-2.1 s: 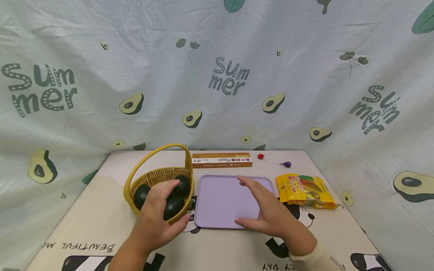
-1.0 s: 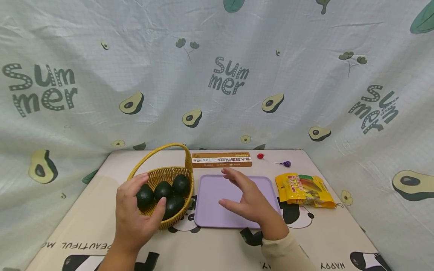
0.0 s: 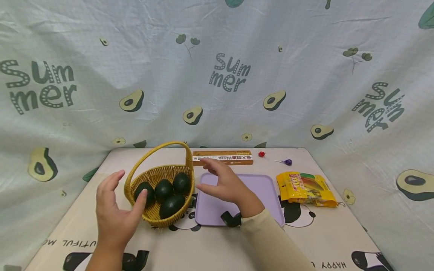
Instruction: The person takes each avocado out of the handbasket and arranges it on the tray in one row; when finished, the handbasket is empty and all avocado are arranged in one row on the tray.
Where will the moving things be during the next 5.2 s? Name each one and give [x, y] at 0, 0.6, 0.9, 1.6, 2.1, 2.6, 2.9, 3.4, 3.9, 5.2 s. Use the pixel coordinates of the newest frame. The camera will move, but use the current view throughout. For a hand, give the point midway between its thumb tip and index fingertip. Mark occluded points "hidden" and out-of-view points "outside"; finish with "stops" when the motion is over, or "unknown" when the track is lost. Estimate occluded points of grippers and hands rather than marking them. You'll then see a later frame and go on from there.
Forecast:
left hand: [131, 181] [126, 181] [125, 183] [124, 190] stops
right hand: [195, 172] [184, 170] [179, 169] [172, 174] [169, 175] [168, 177] [167, 181] [168, 186] [165, 183] [172, 178]

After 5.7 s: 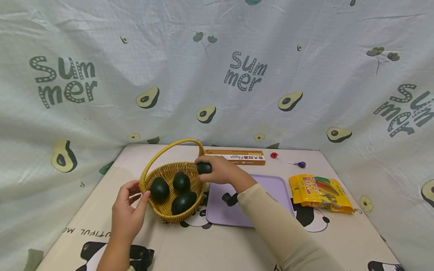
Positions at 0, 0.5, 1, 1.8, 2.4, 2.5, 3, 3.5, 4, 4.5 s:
dark green avocado: [204, 169] [213, 172] [218, 178] [217, 192] [214, 190] [215, 189] [216, 190] [212, 190] [214, 186] [216, 187]
right hand: [194, 171] [204, 172] [208, 179] [210, 194] [207, 191] [207, 190] [208, 191] [205, 191] [207, 185] [200, 179]

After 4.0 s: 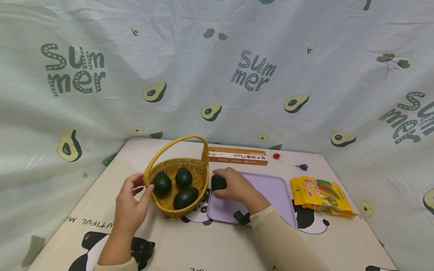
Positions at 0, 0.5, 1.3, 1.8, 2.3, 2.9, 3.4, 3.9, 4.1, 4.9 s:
right hand: [210, 182] [204, 176] [193, 170] [188, 168] [184, 167] [182, 168] [177, 171] [172, 173] [170, 174] [169, 177]

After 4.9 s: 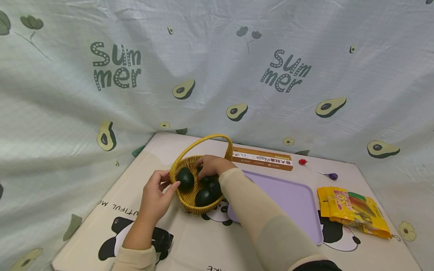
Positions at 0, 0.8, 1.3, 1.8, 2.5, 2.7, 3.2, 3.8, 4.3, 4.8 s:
dark green avocado: [204, 175] [206, 171] [213, 171] [222, 166] [241, 161] [247, 161] [257, 164] [260, 176] [258, 186] [259, 192]
right hand: [193, 174] [197, 174] [203, 174] [213, 171] [231, 163] [236, 162] [249, 164] [252, 172] [250, 181] [252, 187]

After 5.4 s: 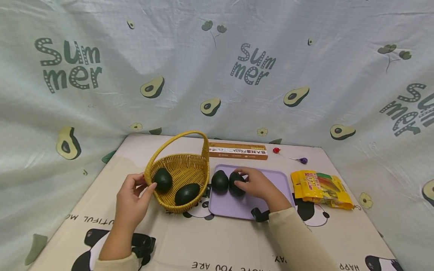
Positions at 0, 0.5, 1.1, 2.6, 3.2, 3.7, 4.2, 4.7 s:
right hand: [231, 177] [231, 174] [227, 171] [200, 161] [187, 163] [181, 163] [174, 164] [167, 167]

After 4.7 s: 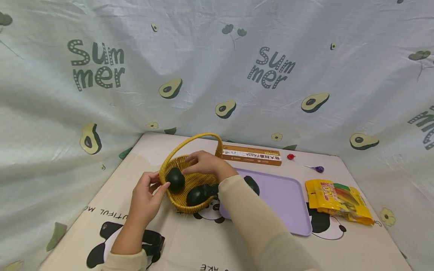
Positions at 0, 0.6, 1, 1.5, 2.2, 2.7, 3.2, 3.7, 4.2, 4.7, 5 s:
dark green avocado: [175, 179] [175, 179] [175, 179] [175, 179] [175, 180] [178, 180] [185, 170] [197, 169] [213, 170] [225, 165] [231, 165]
right hand: [181, 167] [175, 169] [171, 170] [167, 174] [167, 176] [168, 178] [176, 168] [187, 172] [202, 169] [214, 165] [221, 166]

